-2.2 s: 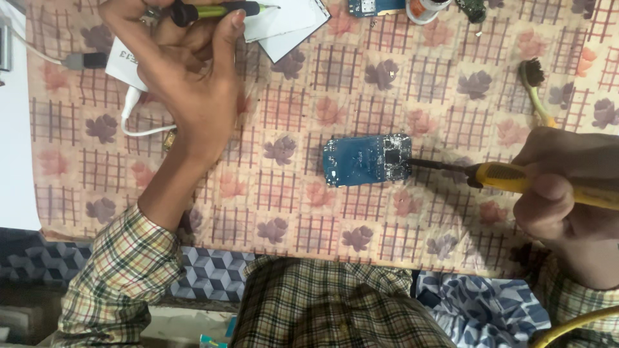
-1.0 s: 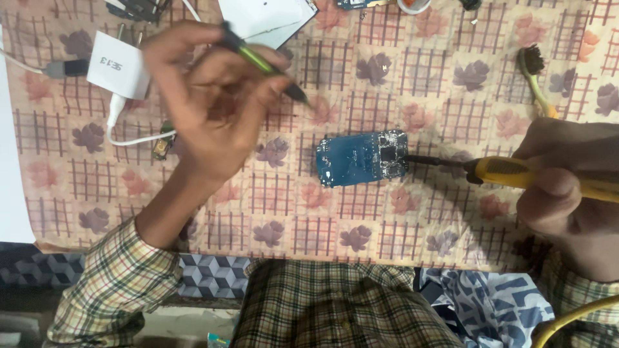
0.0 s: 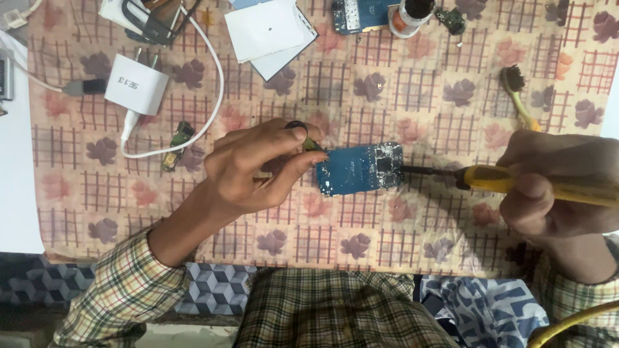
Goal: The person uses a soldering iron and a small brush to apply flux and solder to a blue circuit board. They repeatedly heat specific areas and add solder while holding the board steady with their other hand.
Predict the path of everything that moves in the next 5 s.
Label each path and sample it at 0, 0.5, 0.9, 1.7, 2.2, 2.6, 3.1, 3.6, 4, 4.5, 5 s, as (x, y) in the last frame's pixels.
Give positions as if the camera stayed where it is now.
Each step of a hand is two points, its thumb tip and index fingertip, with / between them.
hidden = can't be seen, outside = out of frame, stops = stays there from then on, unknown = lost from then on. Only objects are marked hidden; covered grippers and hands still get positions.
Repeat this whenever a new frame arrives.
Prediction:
yellow soldering iron: (517, 183) (520, 183) (520, 183) (520, 185) (520, 185) (520, 183) (522, 175) (519, 175) (569, 80) (510, 36) outside
green and black precision screwdriver: (308, 142) (310, 148) (307, 146) (320, 147) (316, 146) (317, 147) (316, 145) (317, 147) (332, 148) (334, 152) (335, 140)
left hand: (319, 157)/(294, 135) (321, 160)/(296, 141) (319, 160)/(292, 139) (331, 156)/(323, 145) (334, 168)/(316, 145) (334, 160)/(317, 145) (330, 157)/(317, 139) (330, 158)/(316, 144) (338, 157)/(334, 152) (338, 165)/(339, 156) (339, 157)/(337, 143)
right hand: (525, 165)/(531, 160) (526, 168)/(536, 164) (524, 167)/(538, 164) (525, 169)/(543, 168) (524, 170)/(533, 184) (530, 170)/(544, 162) (529, 150)/(533, 156) (515, 166)/(540, 166) (548, 103)/(559, 94) (484, 43)/(510, 29) outside/(597, 63)

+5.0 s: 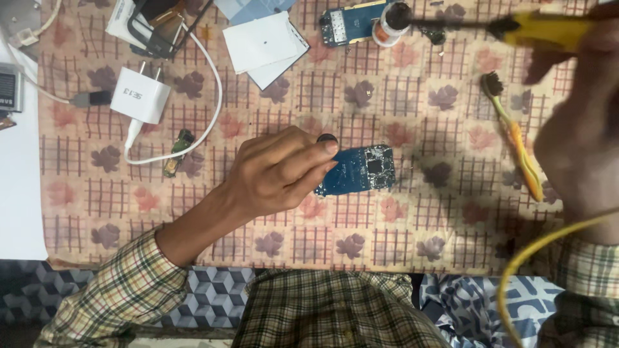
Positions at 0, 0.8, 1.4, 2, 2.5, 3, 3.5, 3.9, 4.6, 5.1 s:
yellow soldering iron: (571, 34) (495, 109) (504, 116) (502, 140) (499, 155) (498, 161) (500, 157) (500, 156) (502, 146) (502, 143)
left hand: (332, 160)/(328, 144) (330, 164)/(317, 141) (329, 163)/(312, 138) (329, 161)/(314, 136) (328, 160)/(313, 135) (328, 159)/(317, 136) (328, 162)/(316, 136) (328, 162)/(317, 137) (333, 167)/(327, 144) (331, 167)/(324, 141)
right hand: (584, 59)/(557, 67) (522, 82)/(495, 97) (532, 98)/(511, 98) (528, 125)/(530, 108) (510, 139)/(562, 106) (507, 139)/(511, 146) (509, 133)/(506, 146) (512, 137)/(509, 149) (512, 125)/(509, 124) (509, 123)/(503, 122)

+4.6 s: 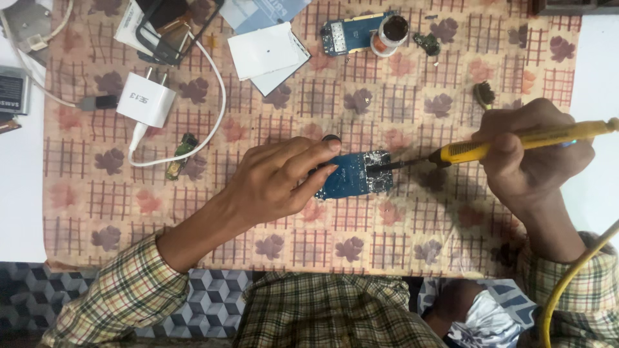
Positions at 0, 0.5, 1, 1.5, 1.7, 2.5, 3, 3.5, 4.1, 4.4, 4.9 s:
green and black precision screwdriver: (331, 143) (328, 138) (329, 138) (329, 139) (328, 136) (300, 147) (301, 153) (305, 148) (315, 147) stops
left hand: (332, 169)/(328, 143) (330, 168)/(326, 140) (331, 168)/(328, 140) (331, 168)/(326, 140) (331, 167)/(324, 138) (314, 160)/(295, 139) (315, 162)/(304, 153) (316, 160)/(308, 152) (323, 161)/(309, 140) stops
right hand: (500, 127)/(497, 128) (497, 124)/(491, 125) (500, 125)/(494, 126) (495, 125)/(493, 126) (498, 124)/(494, 126) (503, 127)/(502, 126) (501, 128)/(501, 133) (500, 128)/(504, 126) (499, 131)/(522, 117) (506, 138)/(528, 129) (526, 136)/(512, 128)

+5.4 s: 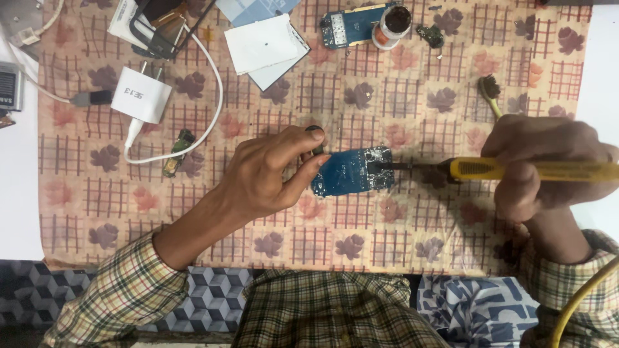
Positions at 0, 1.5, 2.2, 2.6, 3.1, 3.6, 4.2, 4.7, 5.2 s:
yellow soldering iron: (509, 170) (571, 85) (492, 88) (485, 88) (468, 100) (539, 152) (533, 142) (516, 143) (506, 181)
right hand: (524, 160)/(552, 167) (570, 97)/(570, 75) (480, 89)/(493, 67) (467, 91)/(489, 70) (449, 100)/(473, 87) (554, 147)/(529, 134) (561, 120)/(522, 120) (547, 123)/(511, 120) (496, 158)/(517, 173)

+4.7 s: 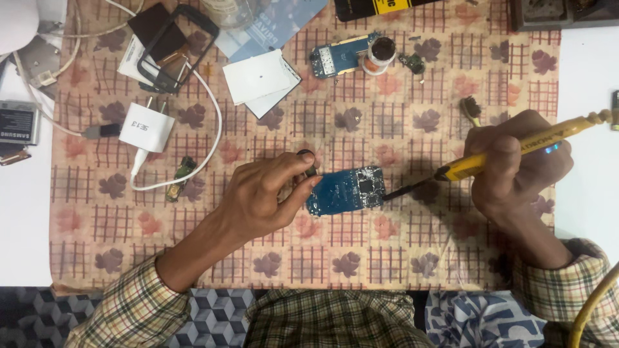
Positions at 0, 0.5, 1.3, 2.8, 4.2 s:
yellow soldering iron: (488, 160) (485, 196) (483, 210) (483, 197) (480, 191)
green and black precision screwdriver: (309, 168) (309, 167) (307, 167) (302, 159) (312, 143)
left hand: (316, 180)/(303, 157) (316, 178)/(301, 155) (314, 184)/(298, 156) (311, 174)/(293, 149) (326, 151)/(313, 135)
right hand: (510, 141)/(483, 139) (473, 175)/(495, 188) (470, 189)/(492, 203) (473, 174)/(534, 186) (471, 164)/(481, 177)

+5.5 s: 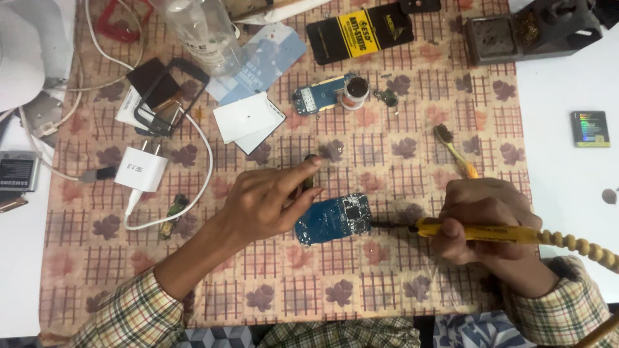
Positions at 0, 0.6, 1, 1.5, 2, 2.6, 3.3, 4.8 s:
yellow soldering iron: (460, 231) (458, 228) (457, 228) (455, 233) (455, 233) (458, 225) (461, 131) (414, 156)
right hand: (441, 200)/(471, 217) (446, 211)/(472, 220) (436, 201)/(459, 208) (442, 215)/(463, 221) (443, 213)/(453, 214) (450, 207)/(487, 201) (464, 136)/(459, 115) (412, 156)/(414, 142)

